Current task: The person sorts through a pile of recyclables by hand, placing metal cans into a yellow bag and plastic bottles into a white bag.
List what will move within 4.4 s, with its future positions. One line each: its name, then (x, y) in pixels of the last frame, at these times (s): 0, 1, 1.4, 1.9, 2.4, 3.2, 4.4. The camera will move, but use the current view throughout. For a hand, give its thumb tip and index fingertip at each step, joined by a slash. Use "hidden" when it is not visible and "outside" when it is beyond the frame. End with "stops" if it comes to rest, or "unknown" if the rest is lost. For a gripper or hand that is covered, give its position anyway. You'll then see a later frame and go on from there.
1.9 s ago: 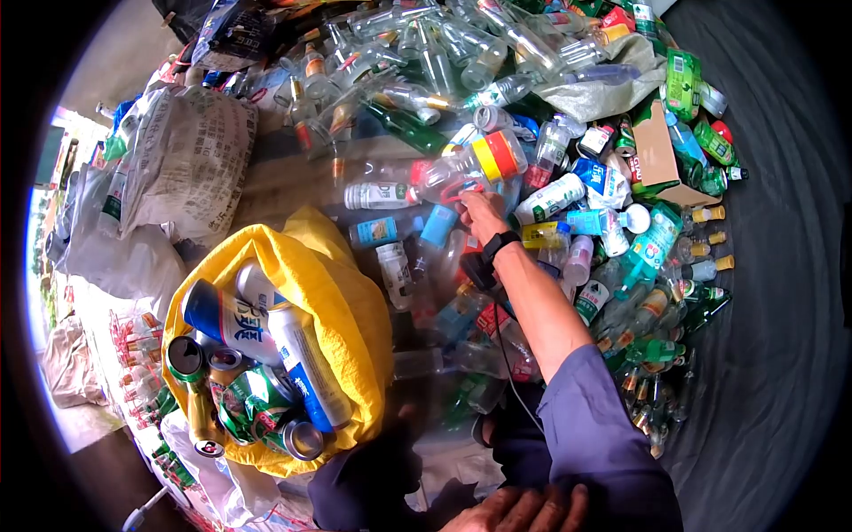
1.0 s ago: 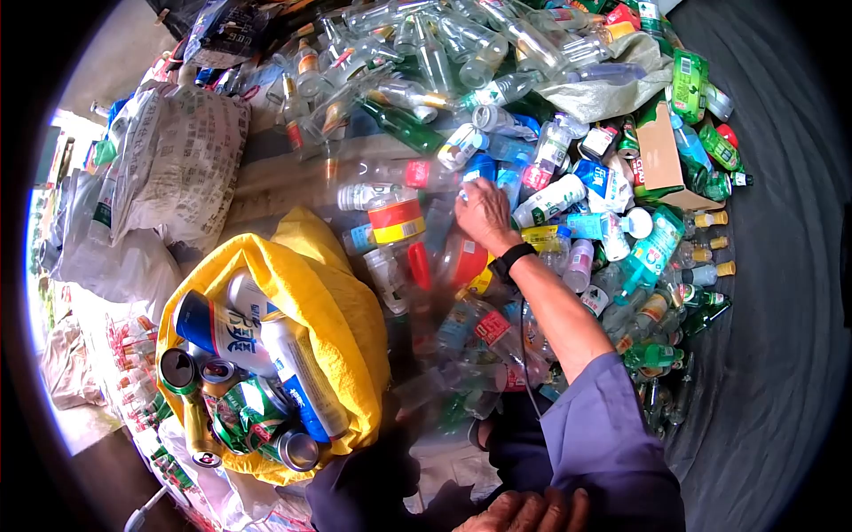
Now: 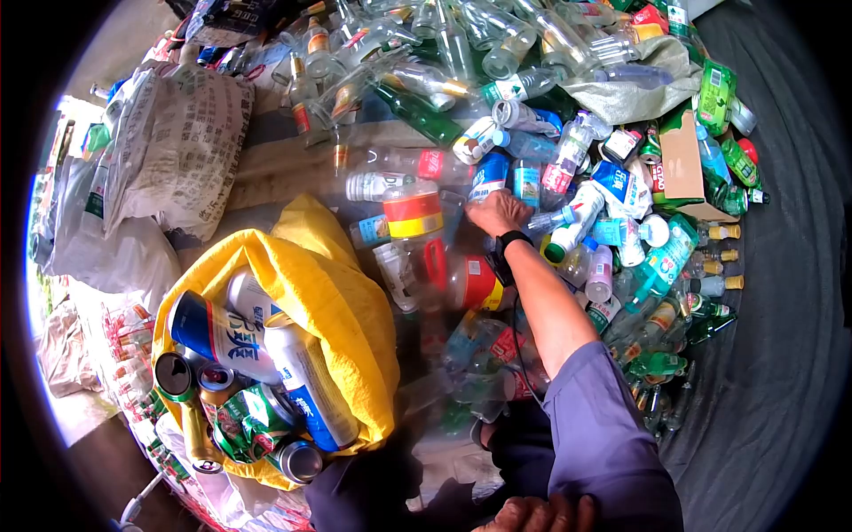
tall blue and white beer can: (489, 177) (473, 219) (458, 305) outside outside outside outside
left hand: outside/(578, 494) outside outside outside outside outside outside/(140, 506)
right hand: (470, 204)/(499, 197) (469, 247)/(471, 230) (498, 338)/(486, 323) outside/(464, 518) outside/(422, 515) outside/(413, 517) (389, 411)/(403, 399)

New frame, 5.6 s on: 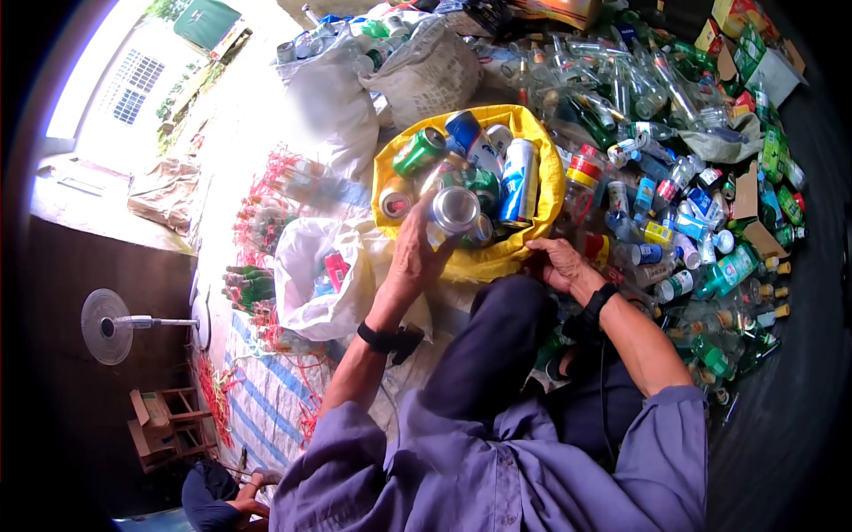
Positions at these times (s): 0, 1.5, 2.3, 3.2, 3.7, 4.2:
tall blue and white beer can: (454, 213) (459, 222) (453, 223) (439, 236) (442, 243) (447, 250)
left hand: (456, 233)/(436, 186) (429, 259)/(438, 253) (430, 251)/(435, 244) (393, 246)/(405, 234) (401, 249)/(400, 241) (406, 251)/(408, 249)
right hand: (528, 240)/(522, 238) (477, 234)/(494, 203) (474, 236)/(490, 208) (468, 252)/(466, 215) (465, 255)/(468, 222) (466, 273)/(485, 244)

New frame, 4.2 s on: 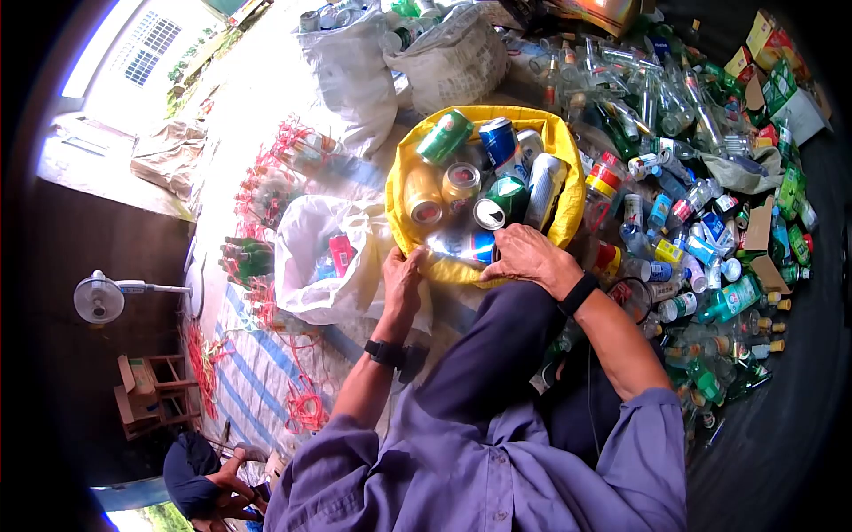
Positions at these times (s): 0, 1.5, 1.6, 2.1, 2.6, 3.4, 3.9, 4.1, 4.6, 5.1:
tall blue and white beer can: (463, 247) (479, 230) stops
crushed blue and white beer can: (716, 229) (716, 229) (716, 229) (716, 229) (716, 229) (716, 229) (716, 229) (716, 229) (713, 231) (661, 240)
left hand: (421, 243)/(422, 241) (419, 237)/(430, 230) (417, 238)/(429, 230) (429, 257)/(448, 254) (426, 253)/(455, 261) (705, 346)/(701, 347) (695, 298)/(693, 304) (692, 296)/(693, 299) (689, 276)/(692, 277) (695, 277)/(692, 285)
right hand: (483, 274)/(505, 245) (558, 187)/(551, 193) (555, 188)/(551, 198) (562, 195)/(557, 209) (576, 192)/(575, 215) (663, 237)/(666, 235) (716, 260)/(728, 257) (725, 242)/(736, 233) (714, 248)/(730, 241) (670, 263)/(678, 254)

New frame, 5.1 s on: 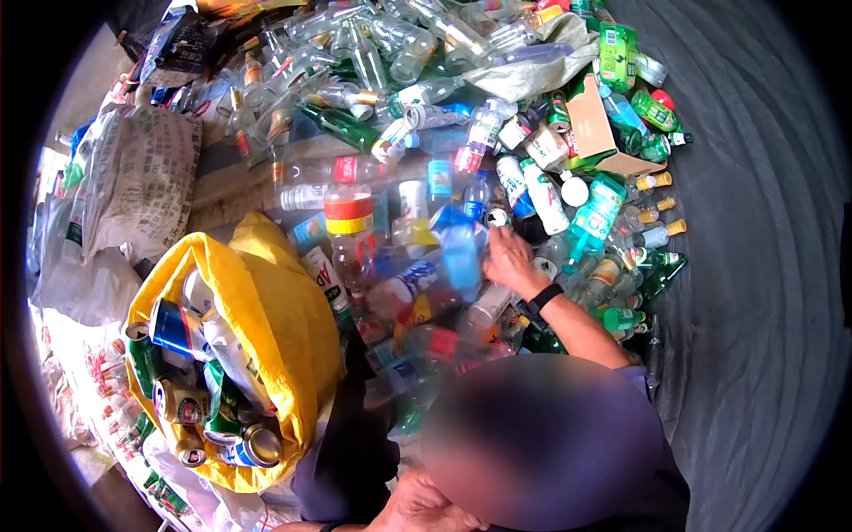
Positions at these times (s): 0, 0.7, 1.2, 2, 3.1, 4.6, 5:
crushed blue and white beer can: (459, 234) (495, 310) (485, 349) (178, 415) (201, 422) stops
crushed green can: hidden hidden hidden hidden hidden (501, 212) (436, 300)
left hand: (501, 490)/(502, 490) (494, 514)/(496, 513) (464, 513)/(449, 467) (198, 466)/(154, 444) (494, 501)/(511, 475) (467, 516)/(487, 475) (452, 491)/(462, 464)
right hand: (488, 252)/(493, 234) (521, 319)/(525, 308) (551, 401)/(544, 401) (393, 462)/(401, 448) (557, 276)/(552, 278) (503, 225)/(511, 227) (475, 317)/(463, 302)

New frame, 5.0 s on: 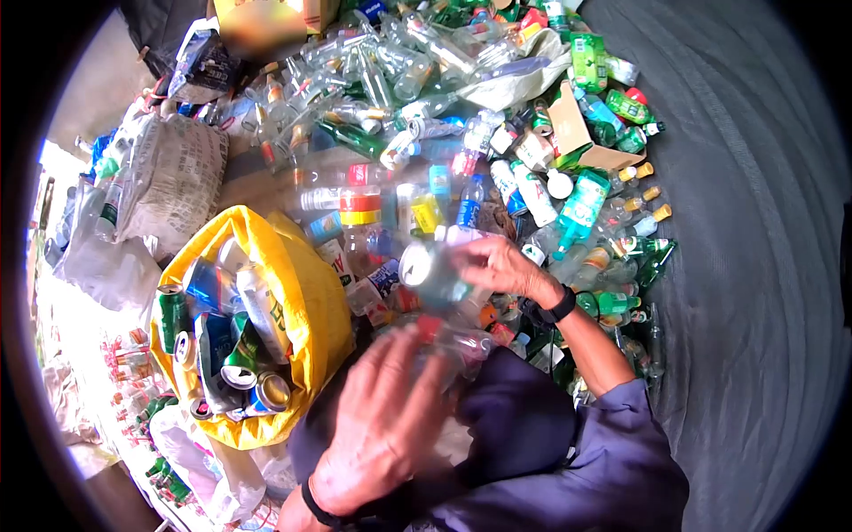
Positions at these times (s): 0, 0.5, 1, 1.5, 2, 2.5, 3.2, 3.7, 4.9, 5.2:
crushed green can: (434, 273) (431, 368) (195, 320) (233, 303) (225, 305) stops
left hand: (435, 403)/(438, 350) (404, 455)/(382, 405) (200, 377)/(153, 355) (233, 356)/(195, 311) (234, 357)/(204, 321) (462, 440)/(466, 407) (456, 431)/(461, 387) (436, 433)/(444, 390) (424, 422)/(434, 372) (436, 426)/(445, 377)
right hand: (461, 269)/(452, 260) (455, 382)/(434, 350) (395, 429)/(393, 395) (395, 406)/(394, 376) (477, 378)/(470, 344) (545, 309)/(547, 299) (515, 288)/(517, 268) (514, 292)/(522, 270) (498, 204)/(519, 205) (488, 216)/(501, 230)

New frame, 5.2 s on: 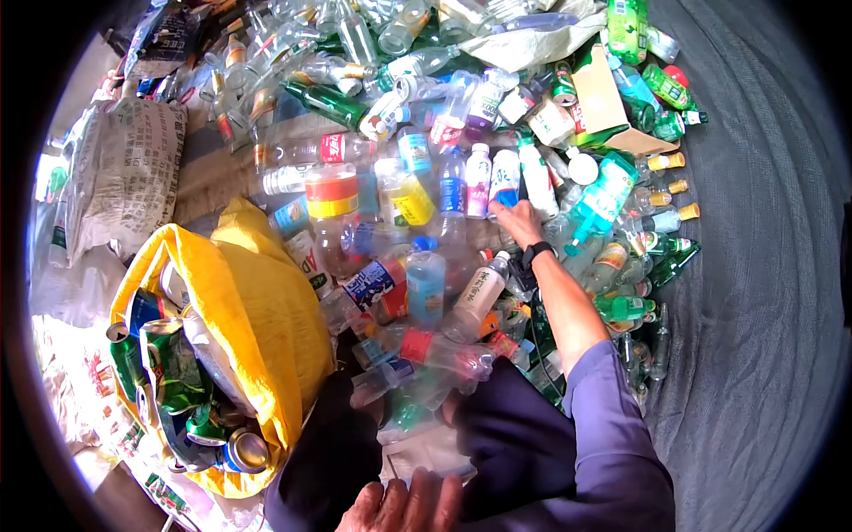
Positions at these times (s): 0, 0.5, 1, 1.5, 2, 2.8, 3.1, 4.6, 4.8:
dented blue and white beer can: (505, 182) (468, 288) outside hidden (113, 493) (138, 469) (169, 514) stops
left hand: (440, 528)/(449, 478) (458, 523)/(468, 496) (409, 527)/outside outside/(136, 508) (124, 461)/(93, 438) (152, 430)/(131, 407) (181, 479)/(145, 466) (309, 501)/(308, 493) (322, 509)/(326, 502)
right hand: (494, 203)/(509, 219) (502, 316)/(508, 298) outside/(508, 488) outside/(464, 500) (418, 512)/(416, 465) (419, 506)/(423, 471) (423, 501)/(442, 475) (427, 500)/(448, 480) (427, 498)/(448, 479)

